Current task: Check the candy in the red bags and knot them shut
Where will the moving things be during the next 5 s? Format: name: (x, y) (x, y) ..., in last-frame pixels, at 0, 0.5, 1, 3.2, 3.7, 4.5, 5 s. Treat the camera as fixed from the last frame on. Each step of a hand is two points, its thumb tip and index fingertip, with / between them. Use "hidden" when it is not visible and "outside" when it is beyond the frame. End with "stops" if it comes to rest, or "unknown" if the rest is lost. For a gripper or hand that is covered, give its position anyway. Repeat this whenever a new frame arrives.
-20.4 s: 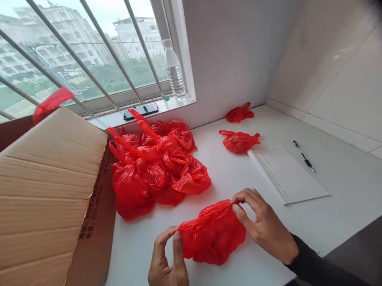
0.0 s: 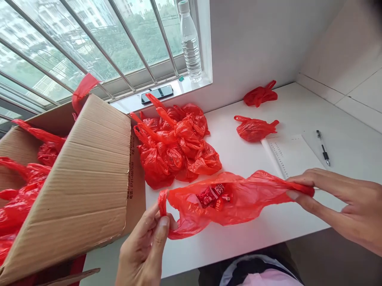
red plastic bag of candy: (218, 203) (221, 213) (209, 214) (200, 196) (208, 189) (212, 196) (212, 193)
left hand: (169, 220)/(168, 199) (171, 205)/(166, 206) (164, 216)/(141, 191) unknown

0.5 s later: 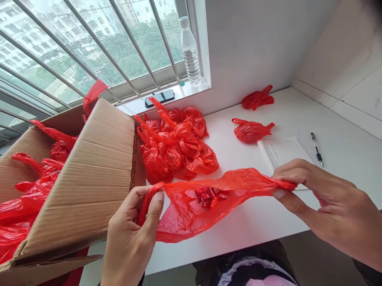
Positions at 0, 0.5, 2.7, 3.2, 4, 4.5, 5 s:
red plastic bag of candy: (210, 203) (199, 202) (192, 187) (200, 182) (206, 190) stops
left hand: (167, 194)/(163, 196) (160, 201)/(142, 181) unknown
right hand: (277, 195)/(274, 193) (259, 193)/(256, 189) (202, 185)/(196, 177) (198, 193)/(196, 182) (210, 176)/(211, 181) (221, 175)/(223, 180) (227, 169)/(228, 185)

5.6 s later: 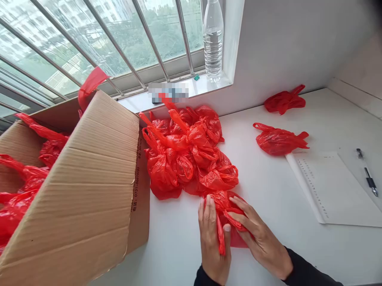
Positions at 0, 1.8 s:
red plastic bag of candy: (227, 216) (221, 178)
left hand: (223, 225)/(212, 202) (196, 225)/(195, 208)

